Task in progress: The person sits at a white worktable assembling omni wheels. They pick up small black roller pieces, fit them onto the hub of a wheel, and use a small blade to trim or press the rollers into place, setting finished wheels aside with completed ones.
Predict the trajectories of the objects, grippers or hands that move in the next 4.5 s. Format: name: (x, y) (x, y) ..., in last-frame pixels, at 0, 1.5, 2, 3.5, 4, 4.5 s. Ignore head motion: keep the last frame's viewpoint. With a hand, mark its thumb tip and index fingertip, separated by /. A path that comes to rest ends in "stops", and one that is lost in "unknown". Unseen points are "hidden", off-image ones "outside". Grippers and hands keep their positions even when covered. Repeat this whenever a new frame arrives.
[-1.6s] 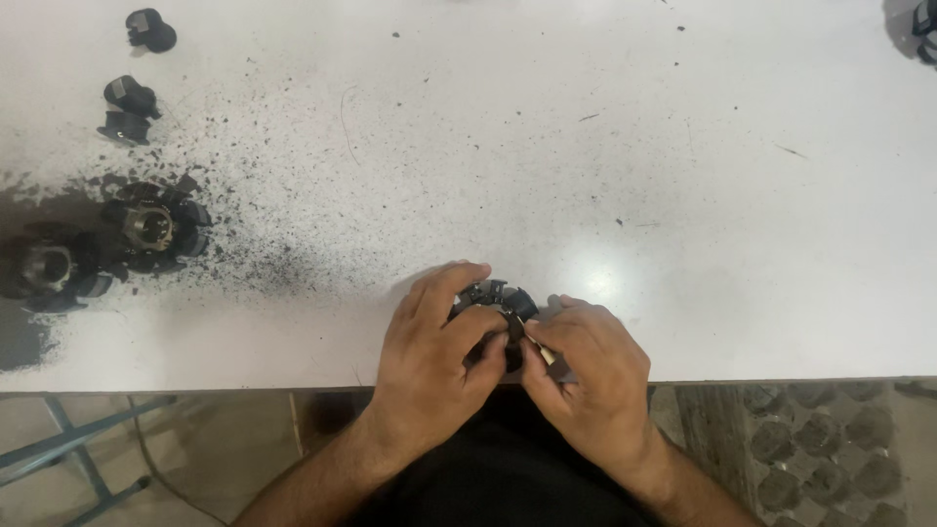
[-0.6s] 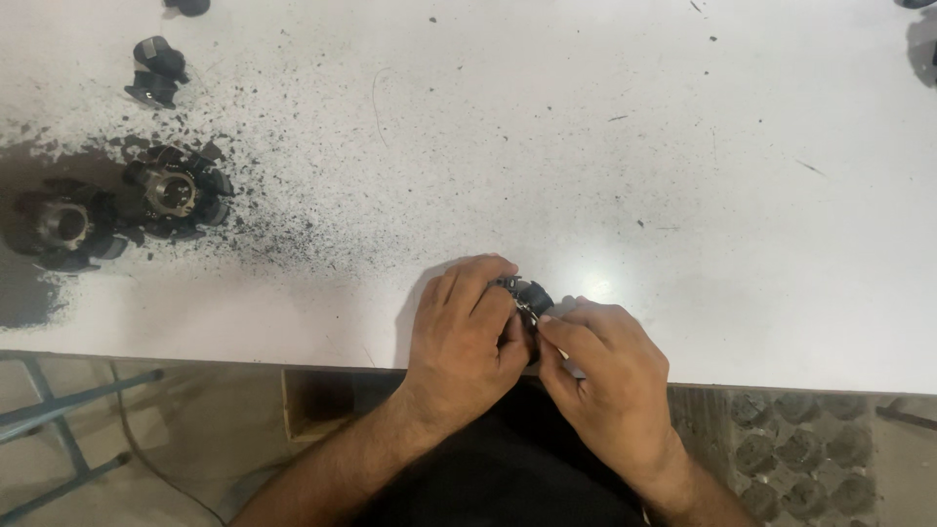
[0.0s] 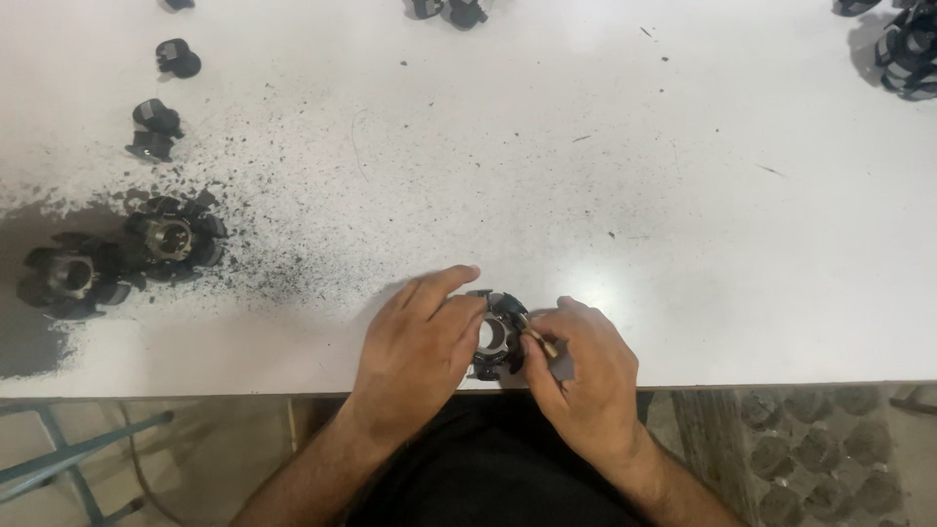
small blade with taped handle: (540, 340) (523, 353) (509, 343) (532, 340) (534, 350) (525, 360)
black wheel with metal hub: (492, 335) (497, 335) (499, 335) (685, 272) stops
black wheel with metal hub: (174, 237) (174, 237) (174, 237) (485, 350) stops
left hand: (483, 320)/(484, 298) (477, 330)/(469, 317) (477, 339)/(472, 324) (507, 368)/(489, 339) (470, 400)/(459, 367) (487, 344)/(478, 323)
right hand: (528, 337)/(538, 321) (510, 352)/(517, 339) (507, 346)/(510, 336) (522, 347)/(531, 326) (521, 350)/(533, 333) (514, 363)/(520, 346)

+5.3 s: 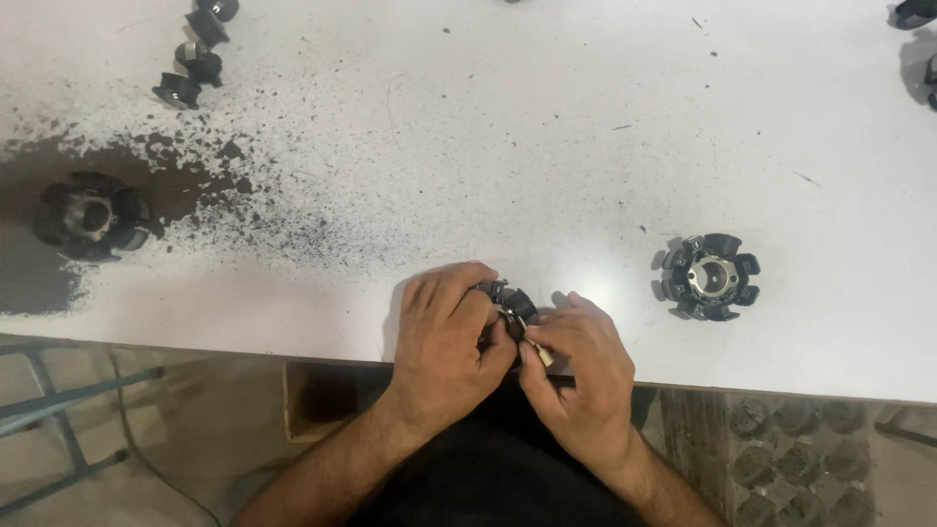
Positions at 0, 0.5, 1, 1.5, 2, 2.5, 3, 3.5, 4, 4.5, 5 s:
small blade with taped handle: (537, 347) (531, 344) (547, 333) (548, 327) (534, 353) (526, 353) (577, 334) (725, 278) (746, 287) (555, 360) (545, 352)
black wheel with metal hub: (498, 321) (491, 325) (495, 324) (497, 324) (507, 335) (503, 335) (538, 321) (689, 273) (719, 268) stops
black wheel with metal hub: (92, 217) (92, 217) (92, 217) (92, 217) (92, 217) (92, 217) (92, 217) (185, 228) (500, 329) (516, 322) (510, 320)
left hand: (497, 325)/(490, 321) (496, 324)/(487, 317) (495, 318)/(485, 296) (481, 315)/(483, 298) (491, 325)/(493, 308) (477, 338)/(472, 333) (470, 357)/(469, 343) (237, 255)/(106, 151) (551, 364)/(538, 269) (514, 332)/(508, 311) (511, 332)/(510, 312)
right hand: (523, 344)/(535, 330) (521, 342)/(527, 329) (531, 325)/(544, 313) (532, 323)/(542, 310) (517, 352)/(529, 340) (509, 353)/(521, 344) (562, 324)/(571, 318) (714, 282)/(728, 284) (733, 288)/(756, 284) (540, 356)/(556, 341) (534, 345)/(544, 331)

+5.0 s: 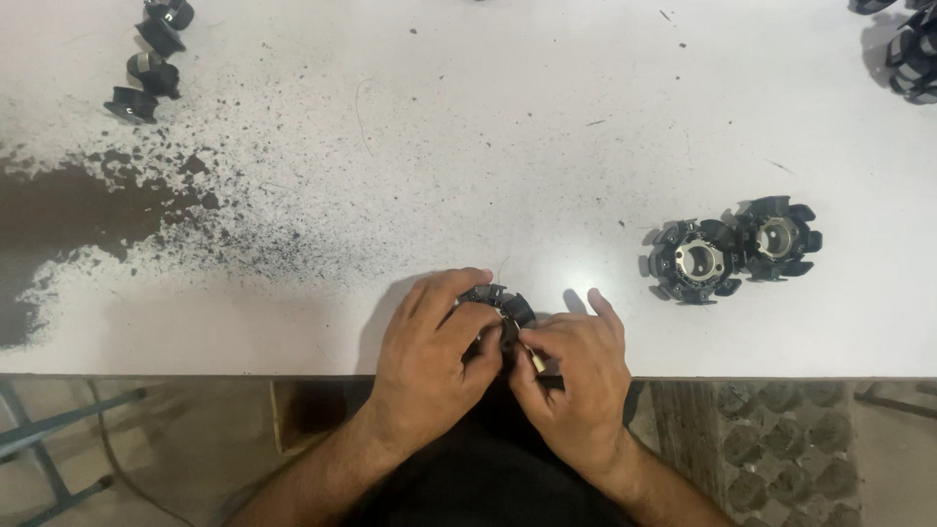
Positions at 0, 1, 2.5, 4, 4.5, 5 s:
small blade with taped handle: (531, 354) (534, 348) (547, 355) (851, 336) (834, 324) (812, 276)
black wheel with metal hub: (695, 261) (695, 261) (695, 261) (698, 281) hidden hidden
black wheel with metal hub: (495, 324) (494, 325) (515, 334) (717, 253) outside hidden
left hand: (496, 336)/(494, 316) (492, 322)/(484, 311) (503, 324)/(501, 307) (725, 321)/(767, 225) (906, 251)/outside (270, 103)/outside
right hand: (520, 347)/(529, 333) (524, 351)/(531, 336) (530, 350)/(544, 339) (841, 347)/(872, 346) (835, 328)/(865, 338) (822, 269)/(847, 271)

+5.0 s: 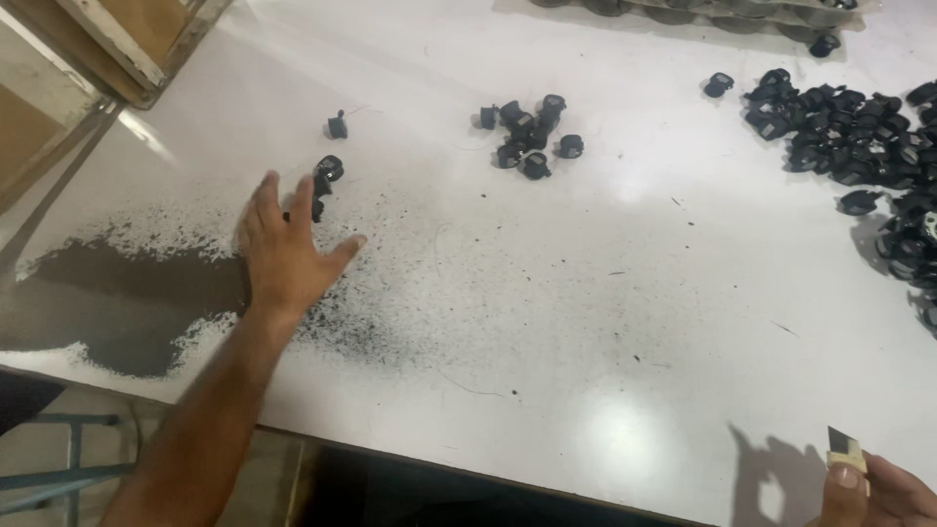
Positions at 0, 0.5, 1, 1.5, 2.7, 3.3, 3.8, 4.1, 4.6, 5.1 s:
small blade with taped handle: (845, 452) (763, 420) (684, 454) (554, 462) (551, 454) (551, 495) (529, 493) (527, 493) (521, 508) (521, 488)
small black roller piece: (321, 186) (396, 276) (490, 387) (496, 396) (522, 465) stops
small black roller piece: (337, 126) (410, 229) (506, 365) stops
left hand: (366, 236)/(306, 165) (431, 186)/(424, 156) (500, 401)/(507, 334) (505, 422)/(488, 368) (496, 481)/(485, 456) (514, 495)/(502, 467) (506, 492)/(505, 478) (513, 492)/(514, 478) (502, 483)/(503, 473) (499, 486)/(502, 470)
right hand: (852, 446)/(886, 454) (763, 396)/(783, 403) (690, 467)/(710, 453) (570, 498)/(553, 480) (516, 486)/(542, 462) (546, 507)/(559, 497) (526, 505)/(535, 505) (522, 510)/(532, 504) (519, 522)/(526, 519) (522, 505)/(524, 504)

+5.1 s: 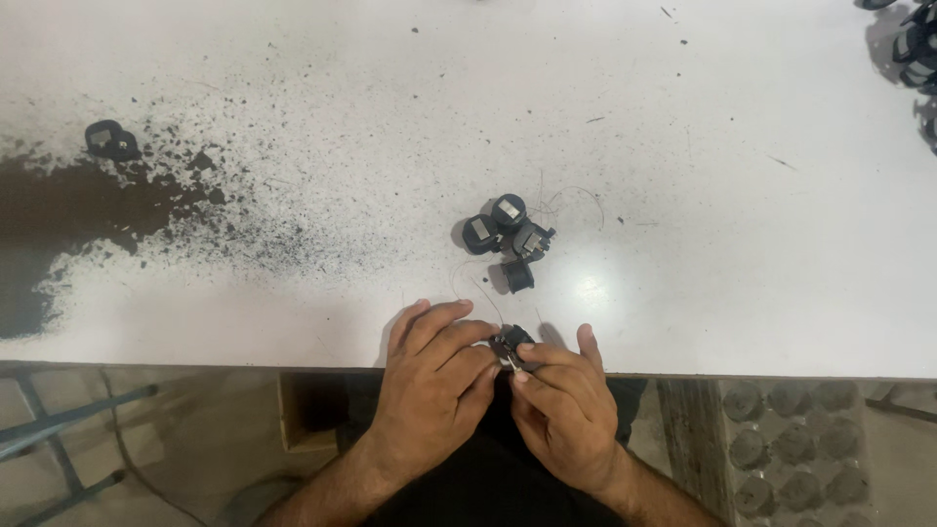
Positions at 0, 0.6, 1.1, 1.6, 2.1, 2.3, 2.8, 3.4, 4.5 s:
small blade with taped handle: (515, 367) (535, 321) (531, 326) (530, 327) (556, 356) (534, 392) (532, 371) (572, 338) (522, 378)
small black roller piece: (512, 346) (513, 347) (512, 349) (508, 353) (522, 347) (524, 346) (532, 351) (604, 288) (604, 288)
small black roller piece: (518, 275) (518, 275) (518, 275) (518, 275) (518, 275) (518, 275) (518, 275) (508, 328) (503, 333)
left hand: (492, 370)/(494, 354) (494, 354)/(490, 340) (487, 359)/(488, 349) (485, 358)/(483, 351) (497, 365)/(492, 355) (503, 365)/(496, 355) (511, 366)/(506, 355) (499, 345)/(512, 304) (487, 360)/(482, 342)
right hand: (517, 382)/(521, 383) (509, 369)/(523, 335) (502, 375)/(522, 341) (507, 383)/(518, 348) (535, 383)/(548, 370) (524, 395)/(538, 391) (533, 386)/(542, 381) (571, 365)/(564, 342) (513, 383)/(527, 370)

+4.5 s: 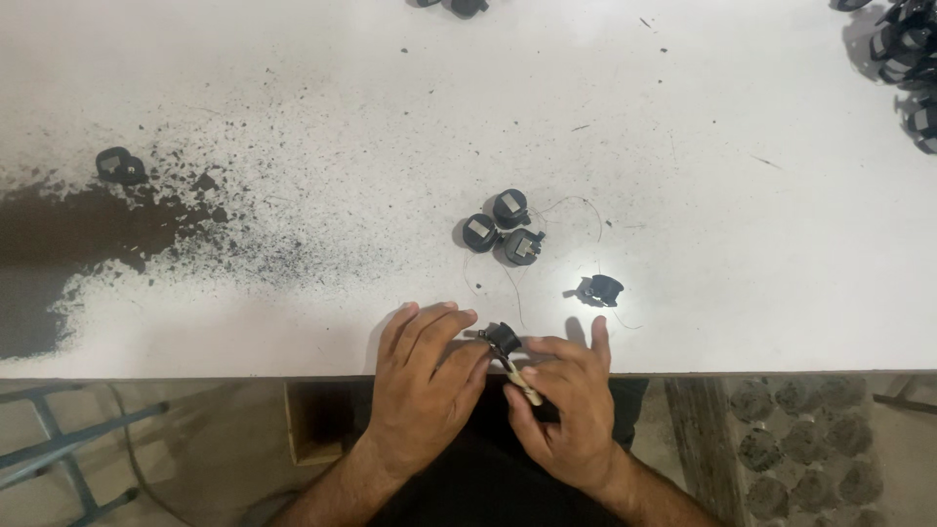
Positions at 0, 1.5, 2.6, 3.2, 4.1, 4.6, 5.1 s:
small blade with taped handle: (521, 382) (503, 380) (522, 317) (522, 320) (517, 374) (541, 338) (564, 303)
small black roller piece: (501, 338) (492, 338) (493, 343) (496, 348) (504, 350) (627, 283) (630, 281)
small black roller piece: (521, 246) (521, 246) (521, 246) (521, 246) (521, 246) (521, 246) (532, 332)
small black roller piece: (479, 231) (479, 231) (479, 231) (479, 231) (479, 231) (480, 216) (479, 170)
left hand: (486, 365)/(481, 347) (479, 363)/(477, 352) (467, 358)/(462, 344) (471, 356)/(466, 346) (487, 369)/(475, 364) (520, 295)/(493, 236) (549, 353)/(524, 309)
right hand: (513, 388)/(526, 374) (503, 387)/(507, 381) (493, 363)/(507, 327) (497, 370)/(508, 337) (512, 388)/(518, 381) (621, 317)/(631, 304) (537, 367)/(551, 317)

